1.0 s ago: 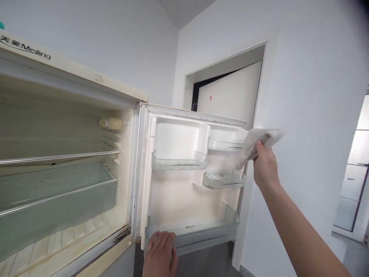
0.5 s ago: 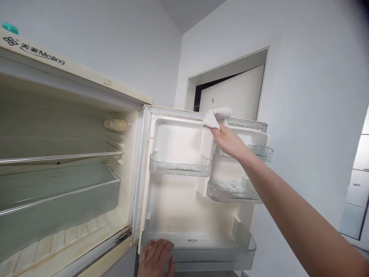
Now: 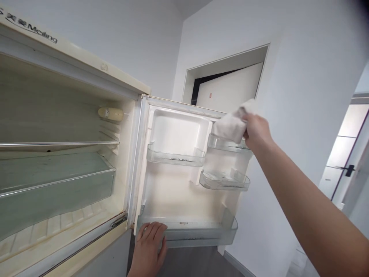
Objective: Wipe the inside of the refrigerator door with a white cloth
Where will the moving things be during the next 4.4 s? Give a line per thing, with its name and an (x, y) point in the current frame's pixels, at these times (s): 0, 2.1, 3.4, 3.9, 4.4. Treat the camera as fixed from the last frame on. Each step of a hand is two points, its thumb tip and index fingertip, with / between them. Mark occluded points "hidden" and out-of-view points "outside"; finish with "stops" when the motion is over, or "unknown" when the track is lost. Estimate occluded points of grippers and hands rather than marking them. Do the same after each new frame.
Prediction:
white cloth: (233, 125) (235, 142) (281, 134) (261, 144) (228, 139)
right hand: (242, 118)/(237, 115) (225, 139)/(233, 142) (295, 130)/(302, 122) (269, 149)/(266, 140) (208, 154)/(199, 141)

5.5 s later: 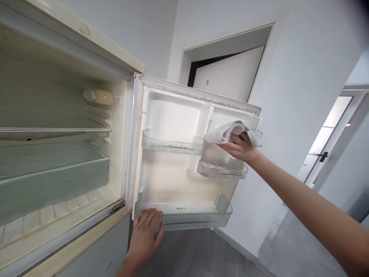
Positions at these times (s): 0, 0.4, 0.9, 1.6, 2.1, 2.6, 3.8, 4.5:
white cloth: (232, 133) (242, 141) (243, 145) (219, 145) (214, 148) (211, 150) (209, 157) (218, 159)
right hand: (221, 144)/(216, 145) (240, 146)/(233, 149) (244, 154)/(238, 150) (220, 147)/(212, 143) (219, 150)/(213, 147) (207, 154)/(200, 149) (205, 155)/(202, 149) (225, 157)/(219, 157)

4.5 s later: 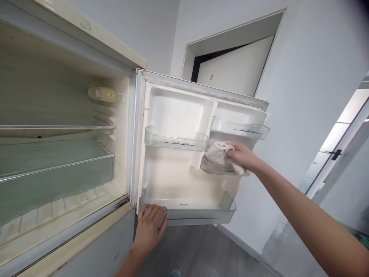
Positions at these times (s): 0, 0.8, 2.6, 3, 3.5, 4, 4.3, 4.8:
white cloth: (221, 156) (229, 159) (308, 184) (240, 173) (197, 189) (214, 182) (243, 186) (218, 174)
left hand: (165, 215)/(167, 211) (165, 216)/(167, 211) (166, 215)/(168, 211) (165, 218)/(168, 213) (165, 218)/(168, 212) (159, 221)/(166, 206) (160, 220)/(166, 207) (163, 219)/(168, 205)
right hand: (228, 154)/(222, 154) (234, 159)/(232, 162) (265, 178)/(265, 164) (229, 183)/(235, 174) (205, 191)/(204, 184) (227, 179)/(224, 167) (254, 188)/(251, 174) (231, 170)/(228, 159)

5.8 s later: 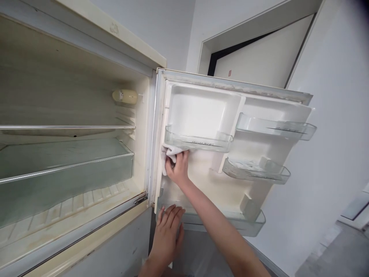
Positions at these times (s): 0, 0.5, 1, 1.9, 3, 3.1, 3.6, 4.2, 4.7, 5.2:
white cloth: (170, 155) (172, 173) (183, 160) (207, 159) (178, 174) (179, 182) (200, 175) (213, 179) (228, 182) (217, 185)
right hand: (170, 159)/(171, 149) (170, 182)/(165, 172) (180, 165)/(189, 149) (212, 172)/(204, 156) (175, 185)/(168, 175) (179, 192)/(169, 186) (211, 182)/(194, 179) (229, 184)/(212, 179) (231, 184)/(227, 177) (228, 191)/(211, 189)

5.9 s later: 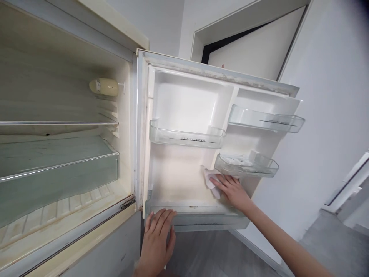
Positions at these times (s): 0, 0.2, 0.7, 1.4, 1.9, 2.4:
white cloth: (213, 182) (217, 184) (225, 189) (217, 184) (190, 177) (165, 197)
right hand: (225, 187)/(211, 179) (225, 185)/(217, 176) (233, 186)/(229, 181) (223, 180)/(225, 173) (194, 179)/(191, 172) (171, 197)/(169, 198)

